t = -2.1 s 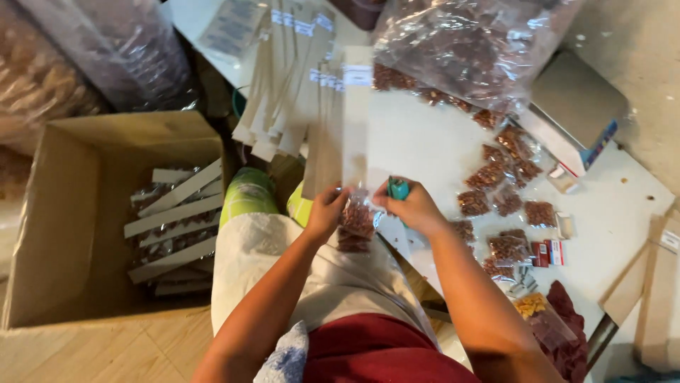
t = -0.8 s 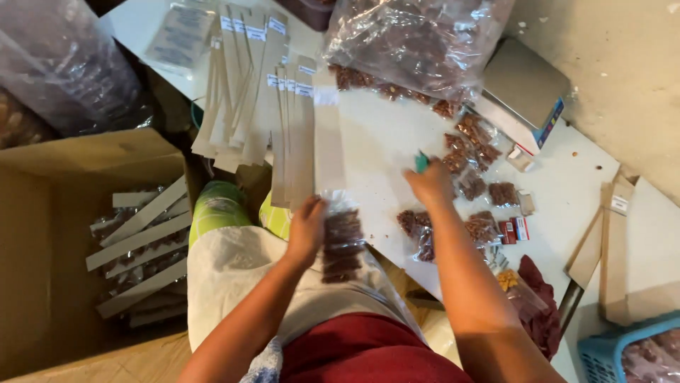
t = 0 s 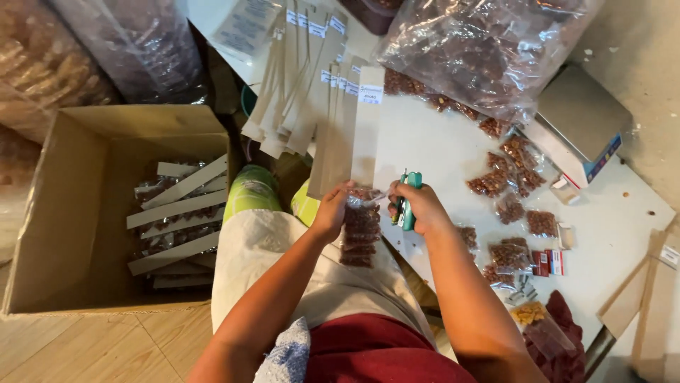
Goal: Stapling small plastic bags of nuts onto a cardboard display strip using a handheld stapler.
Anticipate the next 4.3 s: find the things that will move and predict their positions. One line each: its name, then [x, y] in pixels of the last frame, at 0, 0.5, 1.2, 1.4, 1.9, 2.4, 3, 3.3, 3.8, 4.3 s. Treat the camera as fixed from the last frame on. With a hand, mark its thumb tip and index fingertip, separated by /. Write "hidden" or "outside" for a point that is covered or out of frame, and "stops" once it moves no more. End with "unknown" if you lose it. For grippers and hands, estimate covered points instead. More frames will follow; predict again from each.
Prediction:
teal handheld stapler: [409, 199] [402, 210] [404, 163] [387, 161] [468, 167] [466, 197] [404, 180] [414, 171] [398, 176] [478, 199]
cardboard strip with nut bags: [364, 170] [350, 173] [370, 159] [375, 155] [374, 185] [365, 186] [376, 179] [375, 180] [380, 197] [356, 192]
small bag of nuts: [364, 196] [362, 210] [369, 202] [371, 200] hidden hidden hidden hidden hidden hidden
small bag of nuts: [494, 182] [494, 182] [494, 182] [494, 182] [464, 193] [432, 204] [373, 208] [373, 208] [384, 213] hidden
left hand: [347, 185]/[353, 184] [339, 183]/[347, 187] [359, 191]/[360, 174] [360, 191]/[361, 167] [370, 198]/[370, 191] [362, 191]/[357, 185] [371, 190]/[372, 181] [363, 192]/[365, 178] [373, 193]/[364, 185] [357, 185]/[350, 189]
right hand: [393, 191]/[391, 192] [385, 207]/[384, 209] [416, 132]/[405, 148] [393, 119]/[383, 137] [447, 159]/[454, 163] [448, 214]/[449, 199] [378, 188]/[390, 181] [421, 140]/[417, 156] [412, 140]/[401, 152] [471, 204]/[484, 195]

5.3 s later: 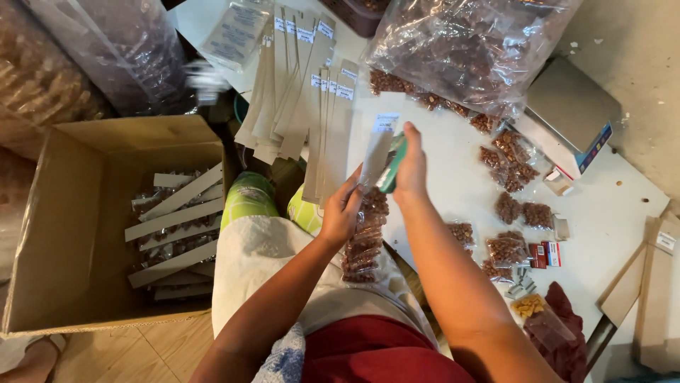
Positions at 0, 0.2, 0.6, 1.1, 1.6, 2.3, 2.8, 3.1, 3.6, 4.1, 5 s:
teal handheld stapler: [392, 164] [389, 169] [472, 165] [481, 162] [403, 165] [410, 164] [512, 165] [471, 158] [408, 156] [392, 145] [465, 168]
cardboard strip with nut bags: [371, 191] [372, 208] [354, 199] [369, 191] [375, 190] [367, 213] [333, 210] [347, 203] [366, 200] [367, 200] [351, 208]
small bag of nuts: [491, 157] [491, 157] [470, 162] [447, 167] [364, 198] [389, 201] hidden hidden hidden hidden hidden
small bag of nuts: hidden hidden hidden hidden [509, 145] [509, 145] [505, 148] [431, 168] [374, 181] [379, 185] hidden
small bag of nuts: hidden hidden hidden hidden hidden hidden hidden [484, 155] [484, 155] [484, 155] [431, 169]
left hand: [364, 190]/[367, 170] [371, 196]/[374, 171] [348, 184]/[348, 179] [352, 175]/[349, 181] [358, 172]/[363, 170] [376, 188]/[375, 175] [347, 164]/[342, 170] [352, 167]/[342, 161] [366, 156]/[366, 149] [367, 166]/[372, 145] [352, 158]/[344, 154]
right hand: [399, 119]/[386, 137] [410, 136]/[394, 140] [462, 169]/[484, 157] [466, 167]/[471, 163] [374, 174]/[383, 170] [422, 136]/[413, 147] [506, 168]/[516, 160] [446, 168]/[447, 161] [378, 157]/[387, 159] [409, 99]/[394, 113] [448, 171]/[451, 170]

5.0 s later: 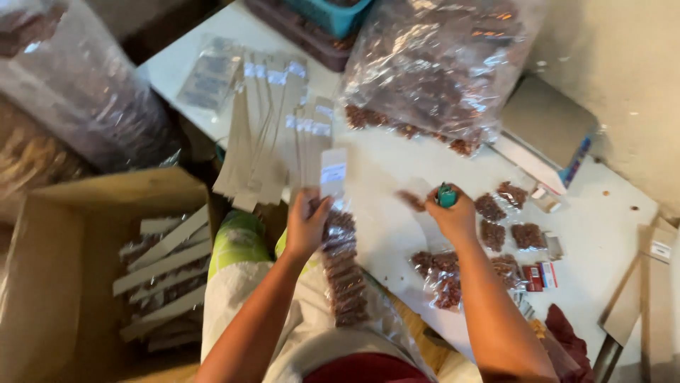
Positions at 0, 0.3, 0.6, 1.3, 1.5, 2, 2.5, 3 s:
teal handheld stapler: [446, 197] [381, 183] [385, 177] [419, 195] [429, 209] [404, 247] [430, 281] [487, 276]
cardboard strip with nut bags: [340, 239] [349, 227] [350, 233] [345, 222] [231, 214] [160, 271] stops
small bag of nuts: [412, 200] [344, 215] [344, 215] hidden hidden hidden hidden hidden
bare cardboard strip with label: [319, 160] [319, 160] [319, 160] [319, 160] [319, 160] [319, 160] [313, 171] [318, 181]
left hand: [330, 201]/[323, 197] [330, 182]/[345, 180] [332, 199]/[332, 184] [289, 241]/[288, 253] [130, 302]/[123, 304] [241, 275]/[232, 262] [320, 221]/[301, 225] [301, 228]/[298, 233]
right hand: [429, 201]/[432, 199] [357, 187]/[361, 181] [366, 163]/[369, 169] [435, 165]/[418, 153] [397, 199]/[413, 197] [408, 227]/[404, 227] [423, 276]/[425, 265] [466, 284]/[468, 283]

